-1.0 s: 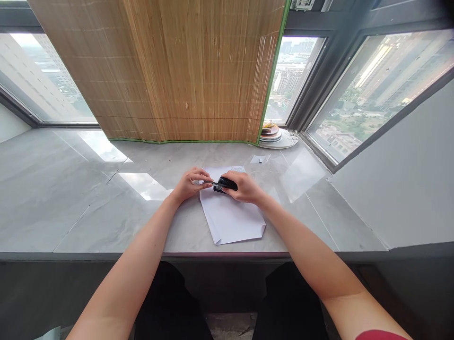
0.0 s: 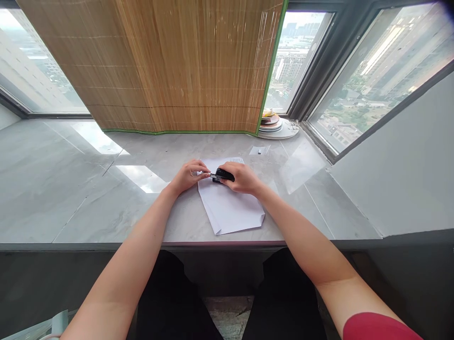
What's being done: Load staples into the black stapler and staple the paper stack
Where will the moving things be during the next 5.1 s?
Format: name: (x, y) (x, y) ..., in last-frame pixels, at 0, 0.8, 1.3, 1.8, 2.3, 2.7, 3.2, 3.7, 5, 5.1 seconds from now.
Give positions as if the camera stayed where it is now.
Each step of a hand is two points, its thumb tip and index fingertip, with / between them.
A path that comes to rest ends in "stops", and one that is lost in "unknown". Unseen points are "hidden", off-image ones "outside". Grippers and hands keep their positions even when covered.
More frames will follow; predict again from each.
black stapler with orange button: (224, 176) (227, 176) (224, 176) (235, 161) (252, 159) (248, 163) (247, 163) stops
white paper stack: (231, 198) (231, 198) (231, 198) (229, 197) (217, 195) (219, 196) (219, 202) (222, 199) stops
left hand: (212, 176)/(212, 174) (212, 177)/(212, 174) (214, 180)/(212, 173) (212, 171)/(211, 163) (196, 163)/(202, 162) (198, 166)/(201, 161) (236, 184)/(239, 173) (232, 179)/(241, 171) stops
right hand: (222, 180)/(218, 174) (225, 180)/(221, 175) (224, 176)/(216, 172) (236, 160)/(230, 154) (253, 155)/(248, 153) (243, 162)/(237, 158) (243, 160)/(235, 156) (243, 160)/(235, 156) (240, 162)/(232, 159) (240, 162)/(233, 159)

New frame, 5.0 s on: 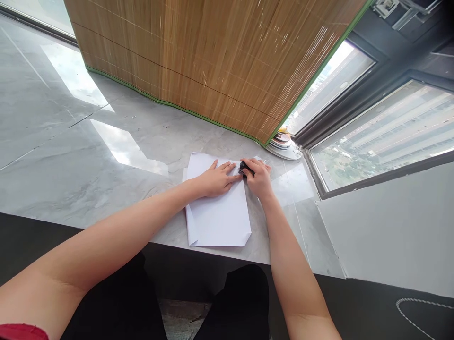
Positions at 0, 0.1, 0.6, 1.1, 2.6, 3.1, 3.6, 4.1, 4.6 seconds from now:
black stapler with orange button: (247, 169) (246, 169) (246, 170) (252, 166) (254, 191) (267, 195) (267, 195) (264, 196) (213, 172)
white paper stack: (218, 202) (218, 202) (218, 202) (218, 202) (218, 202) (218, 202) (218, 202) (265, 223) (201, 195)
left hand: (232, 184)/(244, 178) (232, 184)/(243, 178) (233, 183)/(242, 178) (231, 182)/(240, 178) (192, 143)/(191, 149) (194, 144)/(192, 149) (192, 145)/(192, 152) (85, 147)/(88, 137) (81, 148)/(88, 138)
right hand: (245, 169)/(238, 162) (245, 169)/(238, 163) (244, 170)/(236, 166) (255, 164)/(251, 156) (254, 201)/(262, 202) (290, 197)/(290, 206) (297, 202)/(292, 208) (262, 177)/(256, 164) (213, 155)/(210, 144)

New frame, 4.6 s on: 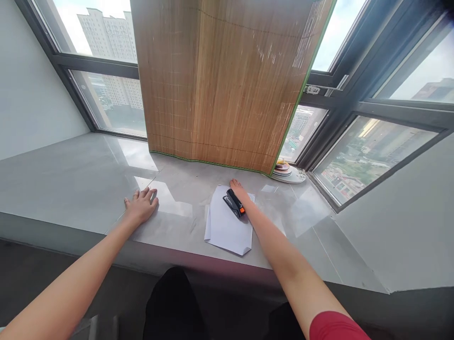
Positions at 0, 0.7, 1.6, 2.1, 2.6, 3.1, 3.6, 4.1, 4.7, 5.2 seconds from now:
black stapler with orange button: (235, 203) (192, 195) (190, 194) (211, 198) (246, 208) (246, 209) (245, 208) (245, 208) (245, 210) (246, 211)
white paper stack: (230, 221) (182, 211) (188, 208) (213, 215) (249, 225) stops
left hand: (156, 197)/(157, 191) (151, 194)/(159, 195) (179, 207)/(168, 197) (222, 225)/(211, 208) (261, 240)/(249, 218) (210, 198)/(204, 190) (210, 198)/(205, 191) (209, 199)/(204, 191) (210, 200)/(212, 195) (233, 220)/(229, 209)
right hand: (233, 189)/(229, 181) (203, 183)/(201, 185) (287, 203)/(286, 207) (287, 203)/(286, 206) (287, 203)/(285, 206) (287, 203)/(285, 206) (256, 210)/(257, 211) (251, 214)/(252, 214) (261, 222)/(262, 217) (263, 221)/(262, 221)

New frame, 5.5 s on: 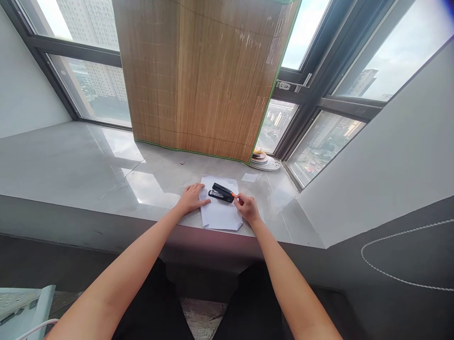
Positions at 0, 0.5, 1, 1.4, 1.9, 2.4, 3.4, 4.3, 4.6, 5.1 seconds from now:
left hand: (209, 200)/(206, 188) (209, 200)/(205, 187) (209, 200)/(205, 186) (204, 191)/(204, 185) (191, 183)/(200, 181) (193, 182)/(197, 186) (197, 195)/(218, 200) (180, 194)/(173, 186) stops
right hand: (236, 200)/(235, 203) (236, 200)/(237, 203) (230, 197)/(233, 192) (223, 197)/(220, 190) (224, 192)/(215, 188) (227, 191)/(220, 185) (199, 218)/(194, 213) (260, 183)/(258, 183) (258, 178)/(256, 177) (256, 180)/(258, 184)

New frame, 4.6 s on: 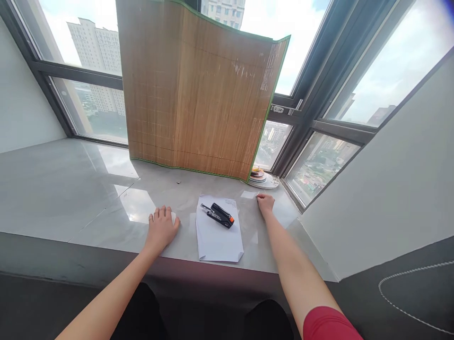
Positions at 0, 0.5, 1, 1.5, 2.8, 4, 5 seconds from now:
left hand: (175, 217)/(168, 208) (176, 217)/(169, 208) (175, 203)/(171, 200) (183, 189)/(182, 188) (204, 206)/(208, 207) (197, 205)/(202, 204) (207, 218)/(216, 204)
right hand: (259, 197)/(256, 197) (257, 200)/(259, 205) (254, 211)/(261, 220) (252, 210)/(257, 220) (248, 211)/(253, 221) (248, 211)/(252, 221) (227, 225)/(228, 216)

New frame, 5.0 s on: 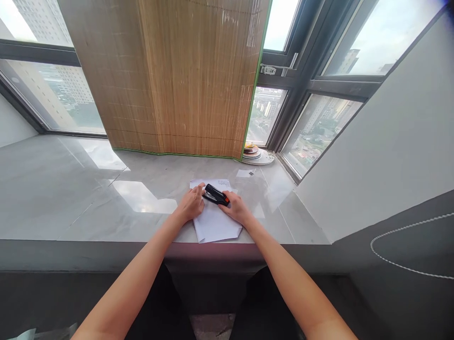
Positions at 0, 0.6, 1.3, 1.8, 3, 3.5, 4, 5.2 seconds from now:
black stapler with orange button: (216, 195) (219, 196) (218, 199) (249, 177) (239, 184) (238, 185) (238, 185) (247, 178)
left hand: (200, 202)/(207, 186) (205, 182)/(208, 182) (214, 181)/(216, 183) (215, 180)/(214, 185) (229, 200)/(237, 195) (229, 200)/(237, 195) (229, 199)/(237, 195) (229, 199)/(235, 190)
right hand: (221, 205)/(221, 197) (220, 204)/(220, 193) (219, 204)/(216, 191) (250, 181)/(247, 172) (240, 185)/(231, 179) (240, 185)/(230, 180) (240, 186)/(230, 180) (247, 182)/(248, 175)

